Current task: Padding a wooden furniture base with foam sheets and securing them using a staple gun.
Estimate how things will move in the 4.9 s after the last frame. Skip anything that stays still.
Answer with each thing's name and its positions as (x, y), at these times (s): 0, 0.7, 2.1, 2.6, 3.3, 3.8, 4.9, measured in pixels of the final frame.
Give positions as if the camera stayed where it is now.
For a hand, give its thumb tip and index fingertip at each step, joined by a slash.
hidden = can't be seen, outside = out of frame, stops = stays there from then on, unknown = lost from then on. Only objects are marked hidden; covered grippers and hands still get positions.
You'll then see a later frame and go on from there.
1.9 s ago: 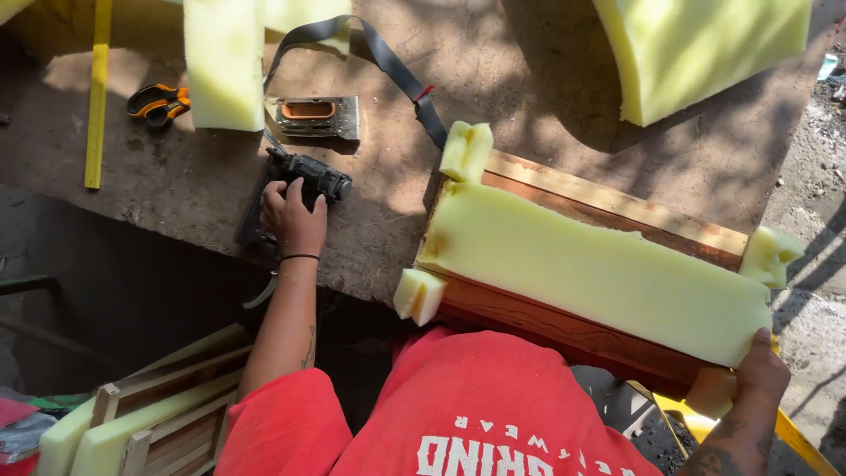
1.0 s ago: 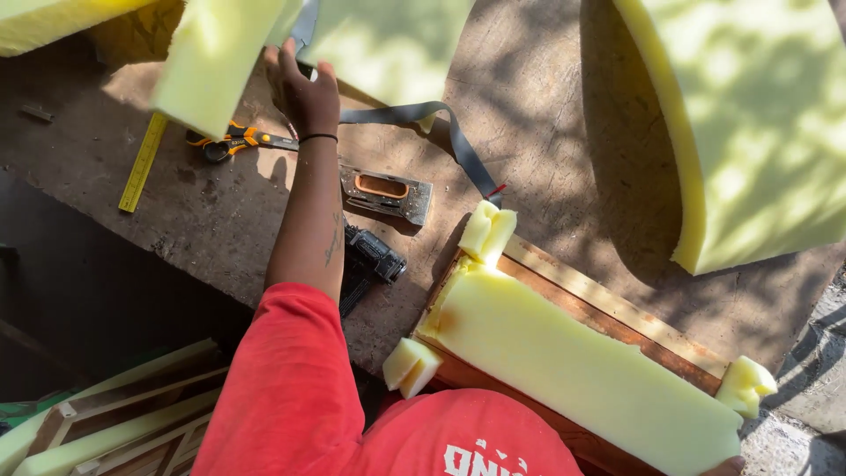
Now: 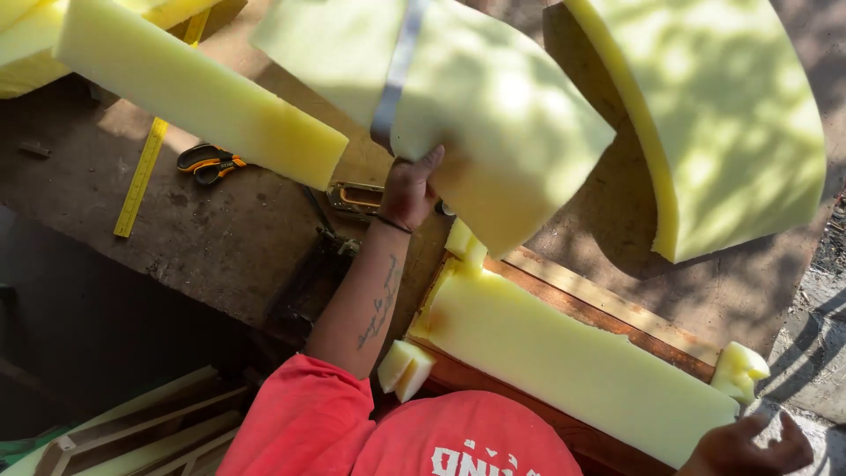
wide thin yellow foam sheet: (449, 106) (580, 247) (705, 365) (698, 390) (575, 384) (585, 383) (580, 398)
gray webbing strap: (394, 86) (336, 136) (371, 152) stops
left hand: (441, 149)/(442, 132) (407, 130)/(386, 99) (463, 222)/(458, 207) (549, 314)/(539, 300) (433, 377)/(413, 359) (398, 389)/(387, 369) (237, 183)/(234, 187)
right hand: (769, 417)/(784, 417) (656, 346)/(670, 312) outside/(799, 459) outside (675, 473)/outside (579, 468)/(602, 452) outside

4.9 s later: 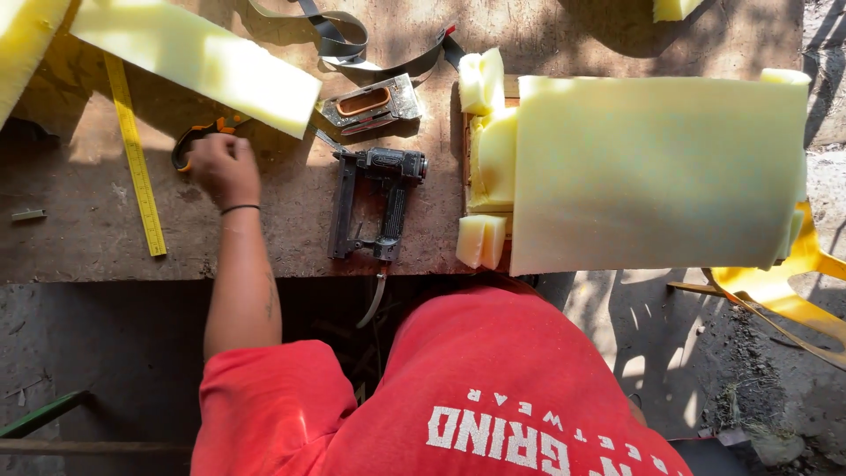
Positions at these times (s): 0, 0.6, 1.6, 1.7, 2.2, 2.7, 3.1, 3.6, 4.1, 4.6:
wide thin yellow foam sheet: (657, 172) (657, 172) (657, 172) (657, 172) (657, 148) (682, 161) (666, 160) (648, 153) (656, 139) (666, 112)
yellow foam strip: hidden hidden hidden hidden hidden hidden hidden hidden (655, 226) (613, 300)
hacksaw blade with red ends: (328, 140) (281, 120) (584, 215) (576, 212) (600, 209) (567, 181) (607, 186) (760, 210) outside (827, 85)
left hand: (236, 141)/(236, 145) (325, 145)/(322, 143) (576, 217)/(583, 196) (559, 210)/(549, 185) (554, 108)/(526, 90) (548, 209)/(543, 150) (538, 206)/(539, 148) (536, 205)/(529, 145) (627, 236)/(644, 196) (604, 307)/(599, 296)
right hand: (614, 397)/(617, 390) (627, 374)/(634, 363) (614, 224)/(601, 220) (616, 220)/(608, 215) (655, 213)/(636, 209) (584, 184)/(561, 184) (669, 193)/(648, 193) (839, 221)/(820, 219) outside (780, 121)/(812, 97)

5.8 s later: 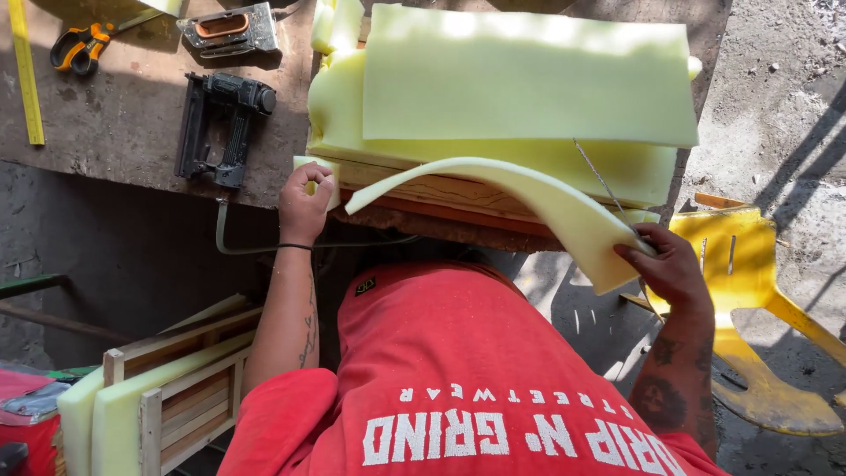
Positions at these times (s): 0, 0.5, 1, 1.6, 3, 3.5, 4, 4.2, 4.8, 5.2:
black pneumatic staple gun: (222, 126) (222, 126) (222, 126) (225, 118) (316, 235) (406, 238) (572, 254) (589, 238) (590, 255) (586, 256)
yellow foam strip: (509, 185) (511, 198) (491, 208) (468, 203) (491, 207) (499, 206) (469, 205) (464, 202) (471, 205) (471, 205)
hacksaw blade with red ends: (601, 182) (617, 157) hidden hidden (432, 127) (652, 188) (661, 132) (669, 146) (715, 287) (726, 247)
left hand: (328, 179)/(325, 189) (385, 182)/(374, 180) (363, 199)/(333, 167) (250, 148)/(211, 108) (329, 241)/(323, 254) (411, 251)/(401, 262) (565, 270)/(552, 267) (578, 255)/(567, 256) (577, 271)/(563, 270) (571, 274)/(558, 273)
right hand: (619, 250)/(626, 236) (618, 242)/(635, 223) (627, 237)/(664, 257) (367, 196)/(389, 197) (434, 196)/(447, 197) (589, 230)/(615, 231) (617, 208)/(636, 212) (617, 205)/(638, 210) (640, 303)/(647, 319) (641, 276)/(645, 292)

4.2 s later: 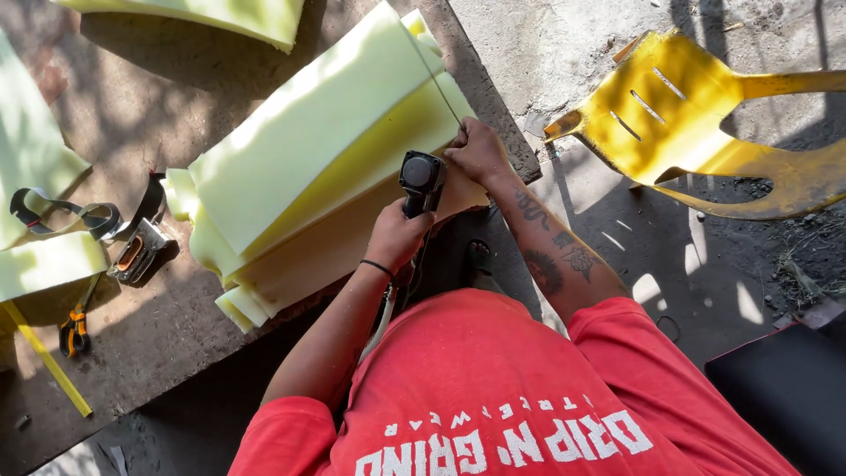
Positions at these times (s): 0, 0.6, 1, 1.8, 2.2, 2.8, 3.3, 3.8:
black pneumatic staple gun: (419, 198) (432, 209) (424, 214) (153, 297) (165, 306) stops
wide thin yellow foam sheet: (307, 130) (307, 130) (307, 130) (307, 130) (307, 130) (313, 121) (318, 124) (301, 112)
hacksaw blade with red ends: (436, 82) (580, 144) (540, 112) (357, 39) (229, 194) (283, 178) (467, 26) outside
left hand: (431, 215)/(426, 222) (441, 227)/(434, 234) (434, 234)/(428, 240) (182, 300)/(155, 296) (198, 215)/(168, 200) (257, 227)/(229, 189) (250, 226)/(219, 192) (397, 138)/(359, 92)
right hand: (451, 150)/(465, 141) (539, 205)/(555, 214) (505, 187)/(521, 197) (370, 68)/(374, 69) (243, 158)/(237, 164) (308, 134)/(307, 142) outside outside

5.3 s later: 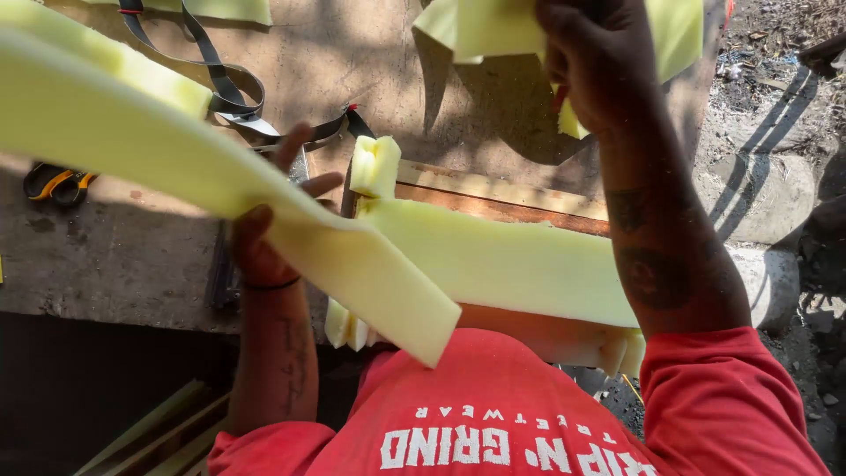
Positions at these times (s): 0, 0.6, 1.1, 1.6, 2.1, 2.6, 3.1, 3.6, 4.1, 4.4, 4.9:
black pneumatic staple gun: (225, 271) (225, 271) (225, 271) (225, 271) (225, 271) (225, 271) (225, 271) (260, 247) (242, 238) (335, 201) (406, 189)
yellow foam strip: (225, 178) (327, 148) (396, 127) (495, 146) (464, 195) (488, 188) (502, 203) (515, 204) (518, 207) stops
hacksaw blade with red ends: (560, 95) (526, 102) (550, 147) stops
right hand: (544, 18)/(551, 20) (564, 170)/(556, 155) (560, 157)/(557, 111) (619, 225)/(627, 185) (615, 213)/(615, 201) (604, 208)/(620, 181) (619, 208)/(620, 193) (447, 216)/(443, 211) (452, 215)/(440, 213) (455, 215)/(441, 212) (469, 206)/(453, 210)

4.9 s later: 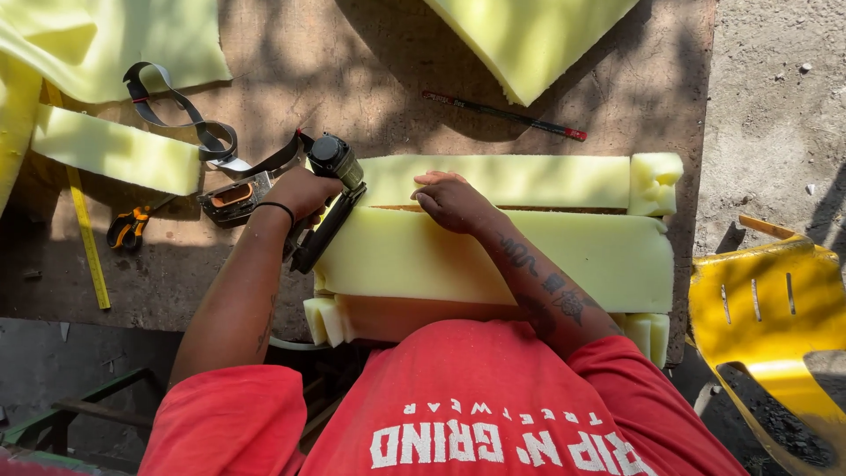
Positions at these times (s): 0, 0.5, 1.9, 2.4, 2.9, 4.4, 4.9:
black pneumatic staple gun: (328, 192) (338, 185) (606, 193) (212, 287) (173, 270) (164, 259) (164, 259)
left hand: (341, 192)/(325, 206) (345, 187)/(332, 199) (580, 194)/(561, 203) (233, 301)/(206, 279) (210, 286)/(189, 260) (193, 116)/(203, 111) (288, 320)/(300, 297)
right hand: (418, 194)/(414, 200) (473, 196)/(469, 195) (817, 359)/(761, 299) unknown

